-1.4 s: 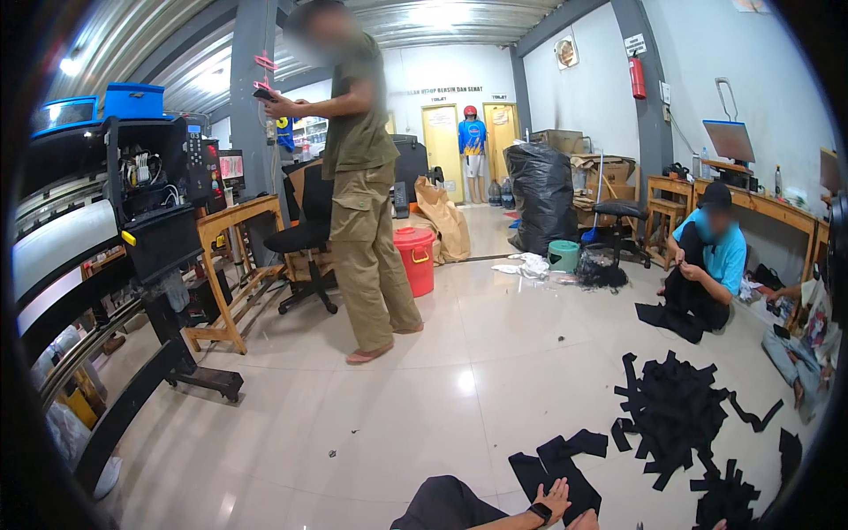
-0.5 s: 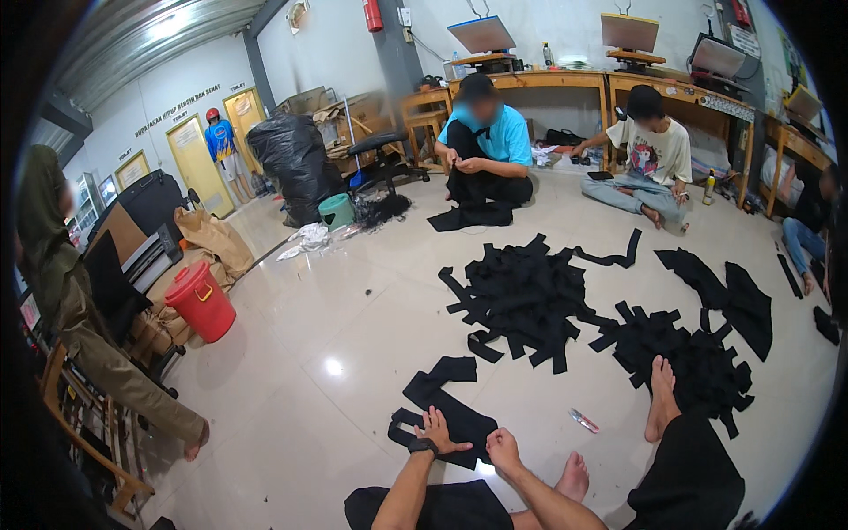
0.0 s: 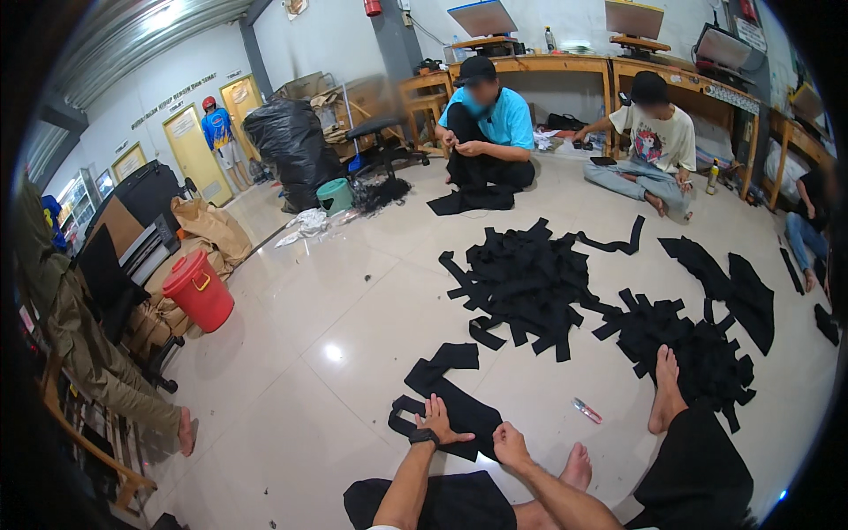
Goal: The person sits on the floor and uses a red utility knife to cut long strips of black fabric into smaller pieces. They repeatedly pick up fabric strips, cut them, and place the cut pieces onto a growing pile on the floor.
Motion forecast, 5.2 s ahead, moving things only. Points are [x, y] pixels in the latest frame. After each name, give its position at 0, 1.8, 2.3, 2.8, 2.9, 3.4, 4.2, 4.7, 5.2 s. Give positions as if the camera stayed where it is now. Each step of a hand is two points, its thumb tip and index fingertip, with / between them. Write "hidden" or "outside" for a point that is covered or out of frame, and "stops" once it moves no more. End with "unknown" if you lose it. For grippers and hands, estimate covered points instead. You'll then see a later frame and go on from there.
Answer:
right hand: [497, 432]/[497, 433] [494, 430]/[496, 435] [506, 431]/[510, 436] [504, 422]/[503, 425] [502, 418]/[498, 419] [489, 405]/[484, 409] [501, 424]/[498, 430] [506, 428]/[501, 434] [509, 439]/[500, 439]

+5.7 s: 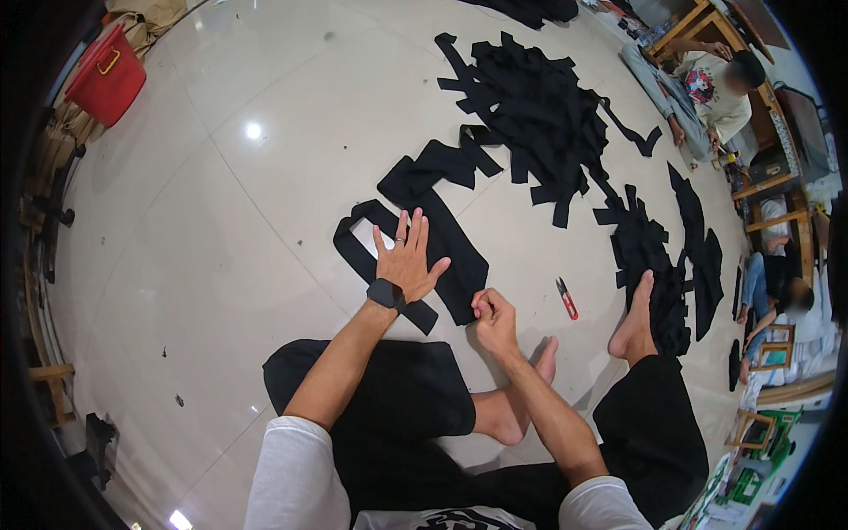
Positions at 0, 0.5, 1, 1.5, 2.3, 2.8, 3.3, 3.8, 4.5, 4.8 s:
black fabric piece with long strips: [431, 208] [431, 207] [431, 203] [431, 209] [430, 217] [431, 220] [436, 225] [438, 228] [432, 220] [427, 215]
right hand: [482, 300]/[477, 308] [494, 288]/[485, 291] [497, 300]/[500, 296] [504, 292]/[508, 288] [502, 302]/[501, 297] [522, 298]/[520, 293] [540, 297]/[537, 286] [502, 316]/[501, 310] [493, 295]/[494, 297] [480, 294]/[481, 296]

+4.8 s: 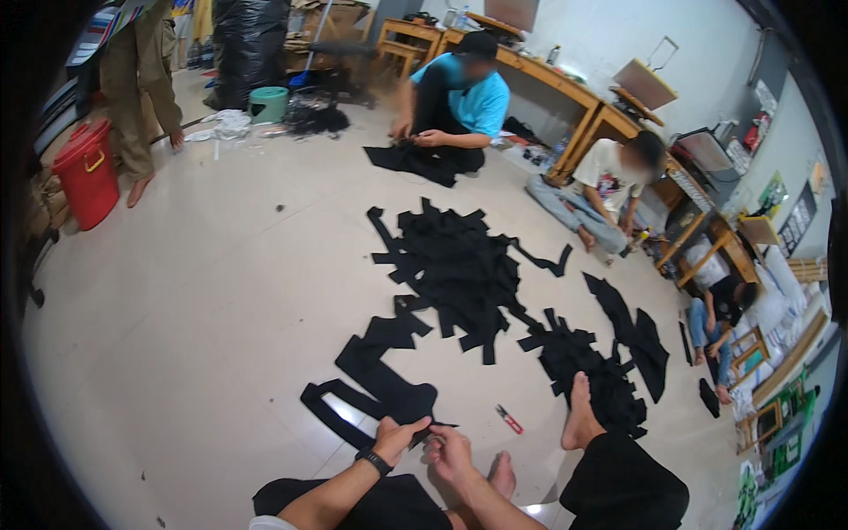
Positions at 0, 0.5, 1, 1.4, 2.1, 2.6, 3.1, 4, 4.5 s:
black fabric piece with long strips: [376, 375] [379, 377] [378, 378] [382, 378] [381, 378] [378, 378] [382, 383] [389, 388] [389, 388]
red thread snips: [510, 420] [510, 420] [510, 420] [510, 420] [510, 420] [510, 420] [510, 420] [509, 416] [469, 437]
left hand: [425, 420]/[420, 425] [424, 412]/[419, 409] [411, 398]/[409, 395] [423, 410]/[416, 406] [422, 407]/[415, 405] [417, 407]/[417, 406] [426, 431]/[428, 410] [439, 428]/[435, 430] [438, 426]/[433, 430]
right hand: [432, 431]/[433, 433] [432, 429]/[434, 434] [433, 432]/[429, 432] [427, 419]/[427, 421] [424, 440]/[421, 446] [438, 422]/[446, 407] [434, 432]/[437, 433] [507, 417]/[510, 408] [460, 440]/[464, 432]

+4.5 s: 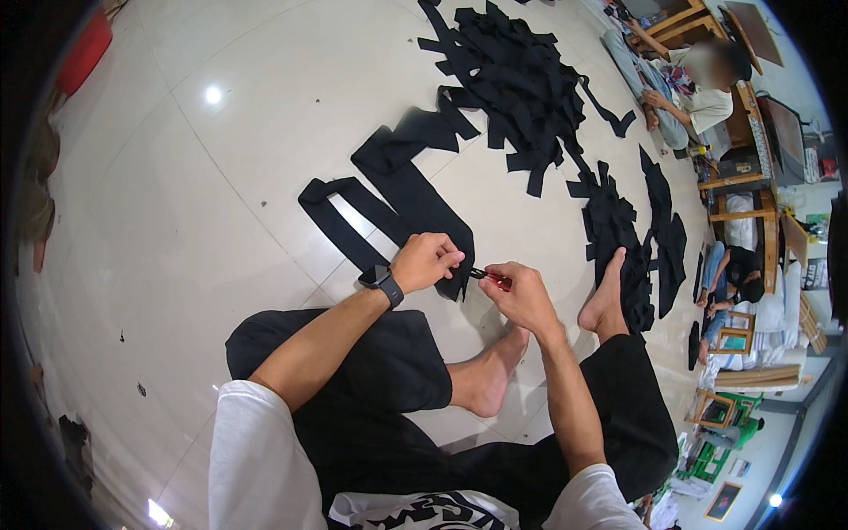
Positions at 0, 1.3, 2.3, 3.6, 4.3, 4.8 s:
red thread snips: [493, 278] [507, 260] stops
left hand: [461, 255]/[453, 258] [458, 245]/[450, 251] [392, 217]/[386, 216] [409, 245]/[374, 189] [387, 218]/[387, 194] [388, 195]/[379, 204]
right hand: [484, 279]/[489, 270] [461, 264]/[466, 255] [579, 480]/[580, 481] [428, 235]/[425, 217] [433, 232]/[435, 212] [431, 231]/[435, 212]

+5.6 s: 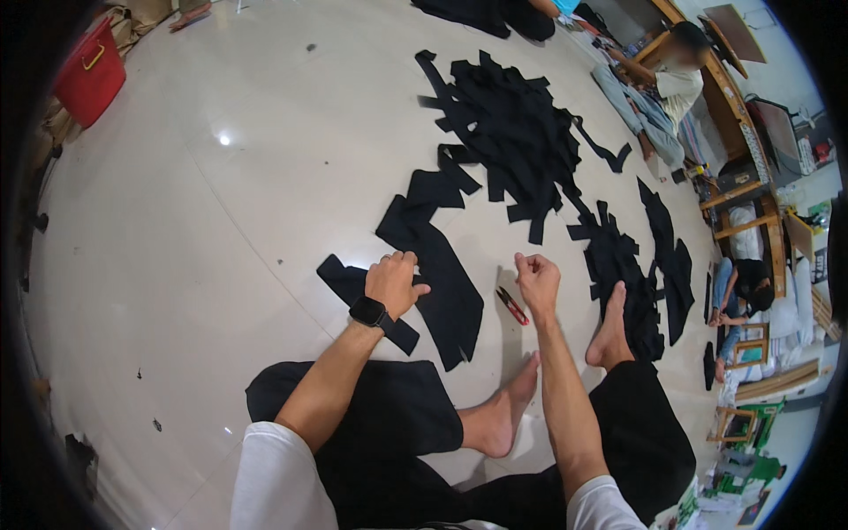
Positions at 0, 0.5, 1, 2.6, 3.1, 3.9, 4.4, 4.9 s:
black fabric piece with long strips: [427, 248] [423, 252] [428, 248] [420, 265] stops
red thread snips: [511, 306] [511, 306] [511, 306] [456, 354] [448, 342] stops
left hand: [424, 283]/[411, 270] [436, 276]/[430, 281] [425, 276]/[421, 269] [420, 342]/[424, 335] stops
right hand: [518, 264]/[520, 258] [479, 295]/[487, 277] [442, 315]/[454, 287] [453, 343]/[448, 356] [446, 327]/[440, 339] stops

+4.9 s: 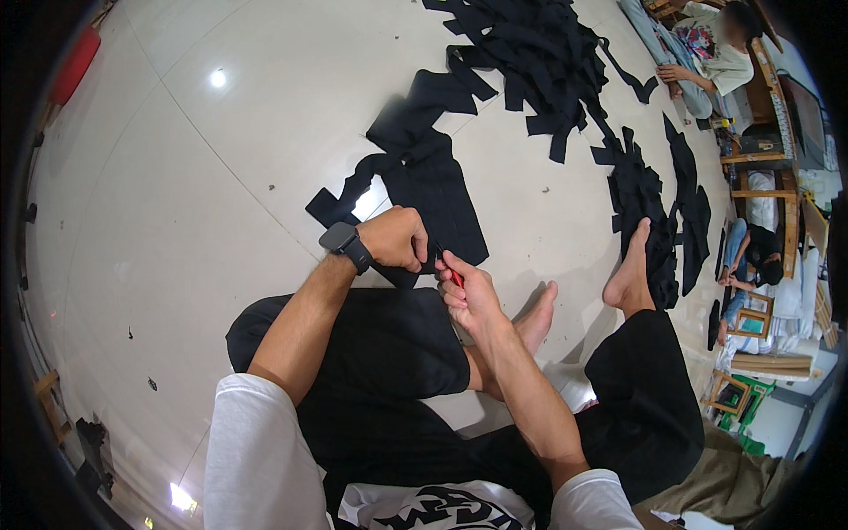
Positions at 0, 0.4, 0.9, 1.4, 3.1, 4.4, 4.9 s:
red thread snips: [450, 269] [450, 270] [449, 268] [449, 264] [449, 262] [452, 256] [454, 247]
left hand: [415, 268]/[421, 257] [415, 270]/[421, 258] [414, 270]/[419, 259] [411, 269]/[417, 257] [410, 269]/[416, 259] [425, 245]/[409, 250] [428, 220]/[413, 218]
right hand: [450, 250]/[442, 265] [449, 250]/[441, 265] [448, 248]/[441, 262] [447, 244]/[441, 259] [448, 243]/[441, 257] [454, 237]/[442, 250] [452, 242]/[453, 245]

